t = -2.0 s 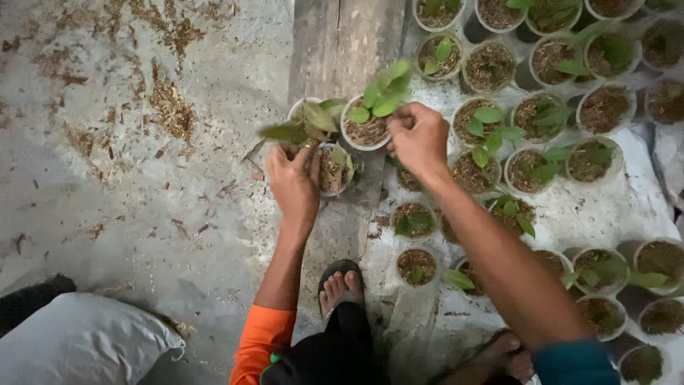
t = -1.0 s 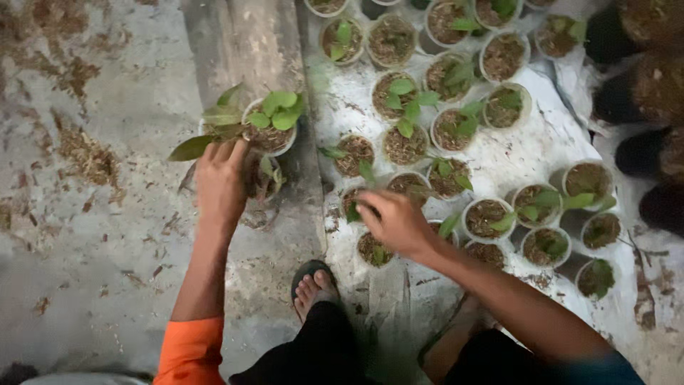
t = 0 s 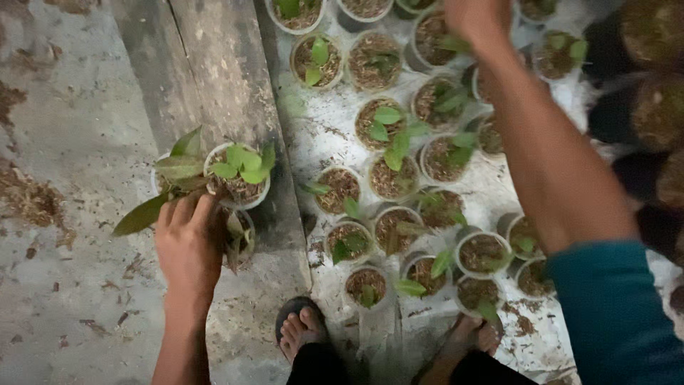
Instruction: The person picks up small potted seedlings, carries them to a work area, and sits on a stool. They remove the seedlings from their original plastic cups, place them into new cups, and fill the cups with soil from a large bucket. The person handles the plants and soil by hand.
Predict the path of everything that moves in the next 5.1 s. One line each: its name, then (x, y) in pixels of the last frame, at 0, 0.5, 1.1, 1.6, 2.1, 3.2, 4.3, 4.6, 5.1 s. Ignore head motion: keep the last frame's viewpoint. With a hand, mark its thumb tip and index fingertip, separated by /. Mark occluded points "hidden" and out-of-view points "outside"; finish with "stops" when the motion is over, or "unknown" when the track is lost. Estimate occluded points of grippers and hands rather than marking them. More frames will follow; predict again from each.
bunch of seedling cups with long olive leaves: (203, 201) (190, 215) (193, 218) (187, 260) (189, 259) (190, 271) (191, 243) (189, 244) (208, 250)
seedling cup with bright green oval leaves: (237, 175) (232, 193) (217, 182) (192, 225) (200, 220) (194, 236) (187, 214) (191, 217) (216, 221)
seedling cup with bushy green leaves: hidden hidden (287, 85) (227, 98) (223, 133) stops
left hand: (219, 211)/(213, 196) (212, 224)/(214, 208) (205, 225)/(196, 218) (194, 263)/(183, 258) (199, 261)/(184, 254) (195, 283)/(186, 263) (195, 244)/(187, 230) (195, 253)/(187, 242) (213, 261)/(205, 249)

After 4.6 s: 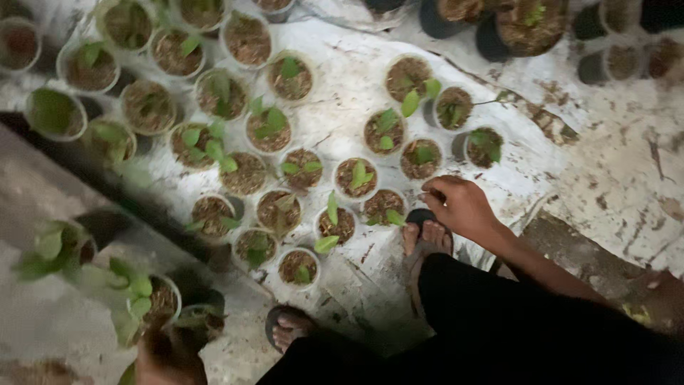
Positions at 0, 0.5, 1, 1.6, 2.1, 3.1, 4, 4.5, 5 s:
bunch of seedling cups with long olive leaves: (166, 321) (169, 316) outside outside (154, 375) (155, 371) (161, 360) (153, 357) (152, 372)
seedling cup with bright green oval leaves: (151, 301) (160, 291) (114, 345) (129, 352) (152, 334) (159, 330) (166, 320) (160, 311) (158, 324)
seedling cup with two small leaves: (301, 169) (301, 169) (301, 169) (314, 149) (309, 142) (299, 152) (302, 154) (296, 149) (290, 145)
left hand: (174, 324)/(164, 320) (181, 321)/(165, 317) outside outside (161, 381)/outside (164, 376)/(151, 377) (168, 366)/(155, 365) (163, 360)/(148, 358) (162, 372)/(150, 373)
right hand: (427, 198)/(428, 190) (436, 182)/(434, 170) (342, 124)/(349, 122) (326, 129)/(318, 126) (321, 117)/(316, 112) (287, 148)/(265, 146) (278, 159)/(267, 150) (282, 165)/(275, 161) (372, 274)/(368, 270)

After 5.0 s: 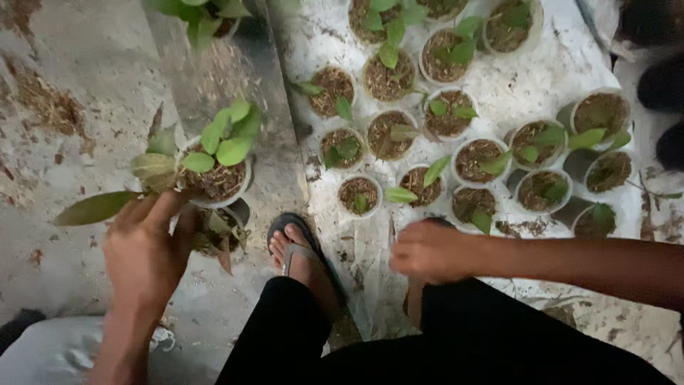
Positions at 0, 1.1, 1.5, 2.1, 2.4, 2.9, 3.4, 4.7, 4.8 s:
bunch of seedling cups with long olive leaves: (184, 205) (117, 179) outside hidden hidden hidden hidden hidden hidden
seedling cup with bright green oval leaves: (214, 168) (119, 133) outside hidden hidden hidden hidden hidden hidden
left hand: (191, 211)/(182, 205) (120, 184)/(104, 173) outside unknown
right hand: (407, 268)/(406, 261) (448, 148)/(440, 128) (558, 240)/(563, 212) unknown

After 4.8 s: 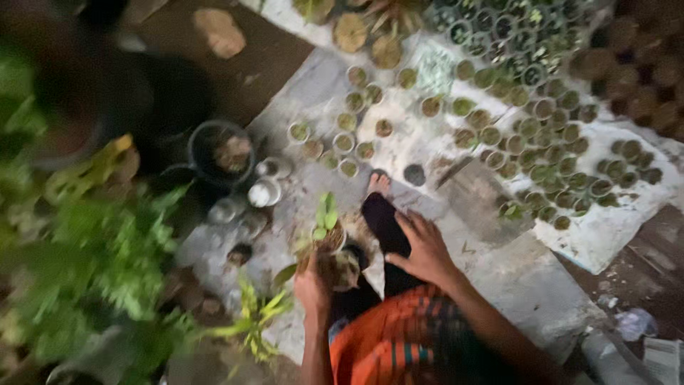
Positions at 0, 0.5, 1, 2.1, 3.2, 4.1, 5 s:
bunch of seedling cups with long olive leaves: (326, 263) (352, 207) (349, 205) (352, 221) (329, 224) (329, 221) (356, 221)
seedling cup with bright green oval leaves: (329, 234) (365, 192) (360, 194) (360, 210) (341, 209) (339, 208) (364, 209)
seedling cup with small dark leaves: (372, 94) (372, 94) (370, 105) (392, 166) (379, 178) (386, 166) (416, 134)
left hand: (327, 263)/(321, 249) (354, 216)/(355, 199) (349, 211)/(352, 201) (354, 224)/(354, 218) (333, 228)/(333, 219) (331, 223)/(331, 218) (358, 223)/(359, 218)
right hand: (390, 253)/(399, 211) (399, 177)/(405, 169) (393, 98)/(388, 102) (402, 176)/(404, 171) (388, 183)/(391, 180) (391, 177)/(394, 172) (412, 148)/(413, 141)

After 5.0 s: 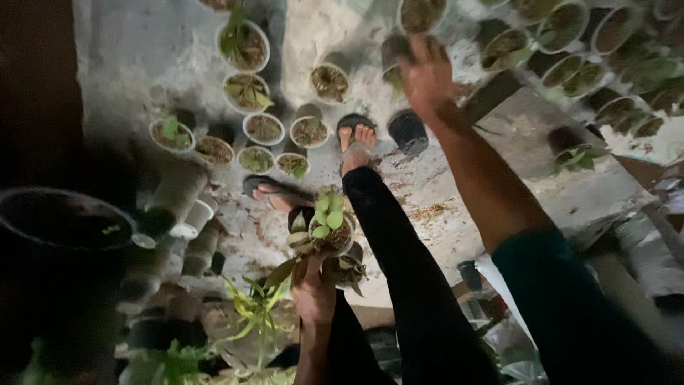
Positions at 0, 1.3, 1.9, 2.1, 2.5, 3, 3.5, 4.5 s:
bunch of seedling cups with long olive leaves: (324, 259) (323, 256) (316, 256) (310, 265) (305, 302) (356, 260) (431, 246) (431, 234)
seedling cup with bright green oval leaves: (331, 229) (329, 230) (319, 230) (313, 235) (328, 270) (383, 237) (447, 224) (447, 213)
seedling cup with small dark leaves: (398, 62) (350, 103) (356, 105) (372, 141) (428, 286) (465, 244) (457, 159) (459, 148)
seedling cup with a yellow-green leaf: (422, 13) (362, 62) (365, 56) (406, 102) (518, 305) (524, 279) (517, 184) (511, 186)
seedling cup with a small brownish sprout: (329, 81) (329, 81) (323, 75) (359, 109) (472, 293) (528, 259) (523, 161) (524, 160)
left hand: (328, 258)/(326, 253) (328, 258)/(327, 252) (320, 260)/(318, 252) (315, 266)/(313, 260) (310, 305)/(308, 299) (358, 266)/(358, 252) (430, 247)/(436, 240) (430, 233)/(438, 226)
right hand: (393, 66)/(394, 51) (344, 85)/(318, 76) (350, 80)/(344, 69) (384, 127)/(374, 112) (446, 276)/(452, 268) (474, 248)/(493, 239) (460, 165)/(483, 151) (468, 155)/(492, 145)

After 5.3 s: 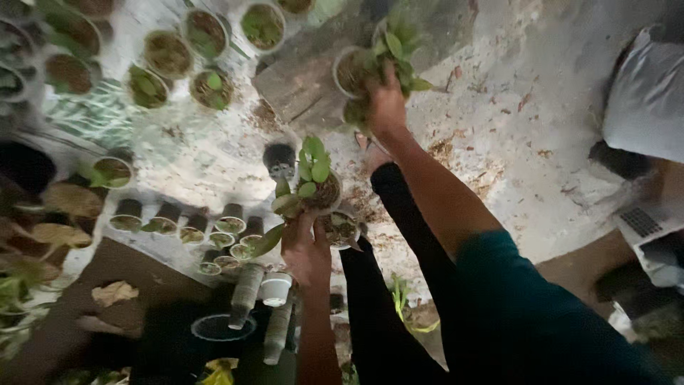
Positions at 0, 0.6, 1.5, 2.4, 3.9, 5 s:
bunch of seedling cups with long olive leaves: (315, 219) (305, 254) outside outside outside outside
seedling cup with bright green oval leaves: (317, 188) (345, 236) outside outside outside outside
seedling cup with bushy green leaves: (398, 41) (545, 302) outside outside outside outside
seedling cup with small dark leaves: (358, 113) (432, 297) outside outside outside outside
seedling cup with a yellow-green leaf: (404, 81) (499, 269) outside outside outside outside
seedling cup with a small brownish sprout: (356, 72) (436, 245) outside outside outside outside
left hand: (317, 220)/(314, 212) (303, 270)/(319, 245) outside outside outside outside
right hand: (370, 89)/(364, 68) (461, 282)/(457, 252) outside outside outside outside

